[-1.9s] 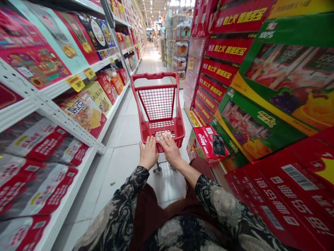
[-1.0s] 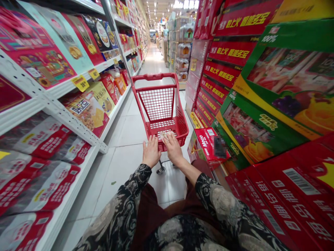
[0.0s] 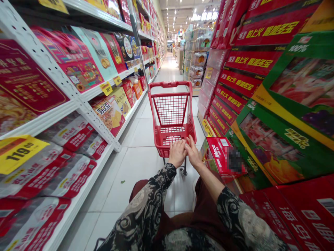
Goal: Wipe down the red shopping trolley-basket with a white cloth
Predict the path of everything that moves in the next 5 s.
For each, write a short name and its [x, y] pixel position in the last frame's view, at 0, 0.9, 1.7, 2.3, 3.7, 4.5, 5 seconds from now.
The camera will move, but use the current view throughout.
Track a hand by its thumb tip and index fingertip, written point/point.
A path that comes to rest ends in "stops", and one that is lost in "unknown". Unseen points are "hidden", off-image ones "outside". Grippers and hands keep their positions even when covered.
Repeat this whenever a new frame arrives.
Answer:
red shopping trolley-basket: [173, 123] [172, 124] [171, 124] [162, 126] [159, 132] [164, 129] [163, 129]
white cloth: [187, 142] [165, 147] [180, 149] [176, 146] [155, 135] [169, 135] [181, 132]
left hand: [186, 149]/[186, 141] [163, 149]/[167, 144] [177, 152]/[183, 147] [175, 151]/[180, 147] [154, 136]/[157, 132] [168, 135]/[171, 131] [177, 130]/[181, 123]
right hand: [186, 146]/[188, 134] [189, 149]/[185, 139] [193, 142]/[194, 135] [182, 149]/[181, 144] [184, 149]/[182, 139] [189, 146]/[189, 135] [180, 134]/[185, 125]

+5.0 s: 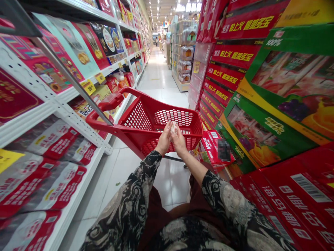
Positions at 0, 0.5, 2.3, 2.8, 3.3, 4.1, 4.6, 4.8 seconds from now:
red shopping trolley-basket: [154, 127] [155, 128] hidden hidden hidden [152, 148] [151, 145] [153, 144]
white cloth: [173, 129] [193, 132] [219, 136] [206, 134] [168, 148] [179, 142] [172, 141] [192, 138]
left hand: [168, 127]/[171, 120] [153, 136]/[151, 128] unknown
right hand: [171, 131]/[176, 121] [195, 139]/[197, 129] [220, 139]/[223, 131] [206, 130]/[202, 124] [167, 149]/[165, 143] [185, 150]/[177, 142] [178, 150]/[170, 143] [196, 146]/[188, 138]

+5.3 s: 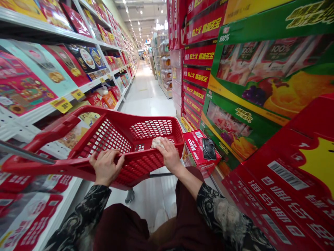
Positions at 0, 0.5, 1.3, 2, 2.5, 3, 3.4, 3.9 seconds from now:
red shopping trolley-basket: [125, 146] [130, 155] [125, 165] [117, 176] [124, 170] [130, 161] [129, 165] [127, 162]
white cloth: [157, 143] [145, 151] [102, 160] outside outside [84, 191] [57, 177] [80, 166]
left hand: [122, 155]/[120, 155] [110, 167]/[112, 153] [45, 188]/[35, 164] [34, 206]/[40, 175] [26, 203]/[18, 179] [53, 207]/[54, 183] [51, 207]/[43, 183] [73, 200]/[73, 177]
right hand: [164, 151]/[156, 145] [152, 161]/[142, 159] [111, 163]/[93, 160] [17, 181]/outside [0, 170]/outside [90, 201]/[83, 199] [76, 192]/[54, 193] [98, 175]/[79, 175]

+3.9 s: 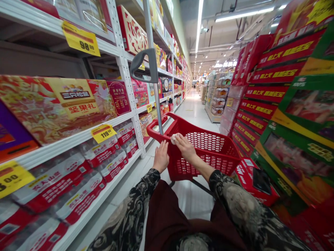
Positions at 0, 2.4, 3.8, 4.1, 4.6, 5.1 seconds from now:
white cloth: [175, 139] [207, 165] [233, 160] [213, 173] [202, 165] [202, 157]
left hand: [164, 155]/[167, 143] [205, 164]/[206, 165] [207, 175]/[211, 164] [204, 175]/[208, 165] [191, 173]/[195, 162] [188, 174]/[192, 162]
right hand: [180, 148]/[173, 143] [213, 165]/[206, 155] [236, 168]/[229, 158] [217, 177]/[210, 172] [205, 173]/[199, 170] [200, 165]/[194, 162]

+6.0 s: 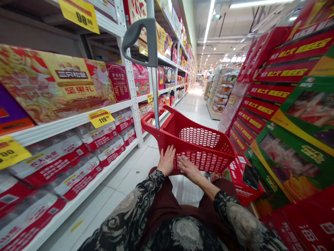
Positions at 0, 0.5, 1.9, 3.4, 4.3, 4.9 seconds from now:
white cloth: [180, 162] [174, 154] [186, 154] [211, 153] [215, 166] [215, 164]
right hand: [182, 165]/[177, 163] [175, 161]/[170, 159] [189, 161]/[183, 156] [214, 161]/[208, 154] [220, 173]/[212, 164] [219, 172]/[212, 163]

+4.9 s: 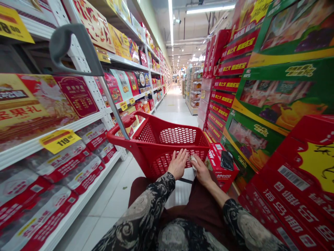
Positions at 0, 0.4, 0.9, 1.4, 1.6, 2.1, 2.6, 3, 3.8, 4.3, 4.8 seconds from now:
white cloth: [193, 159] [186, 154] [181, 148] [170, 145] [167, 157] [167, 144] [188, 143] [179, 141] [154, 142] [146, 138] [150, 136]
left hand: [182, 164]/[188, 153] [176, 163]/[181, 151] [169, 160]/[174, 148] [160, 159]/[165, 147] [158, 162]/[161, 149] [151, 154]/[157, 143] [151, 155]/[155, 144] [127, 146]/[123, 134] [127, 146]/[123, 143] [133, 141]/[128, 139] [141, 143]/[142, 138]
right hand: [198, 165]/[190, 159] [188, 162]/[181, 158] [182, 156]/[175, 152] [174, 155]/[167, 152] [171, 162]/[164, 160] [172, 147]/[166, 142] [188, 149]/[185, 141] [184, 147]/[177, 142] [160, 149]/[150, 140] [152, 145]/[144, 134] [154, 141]/[146, 132]

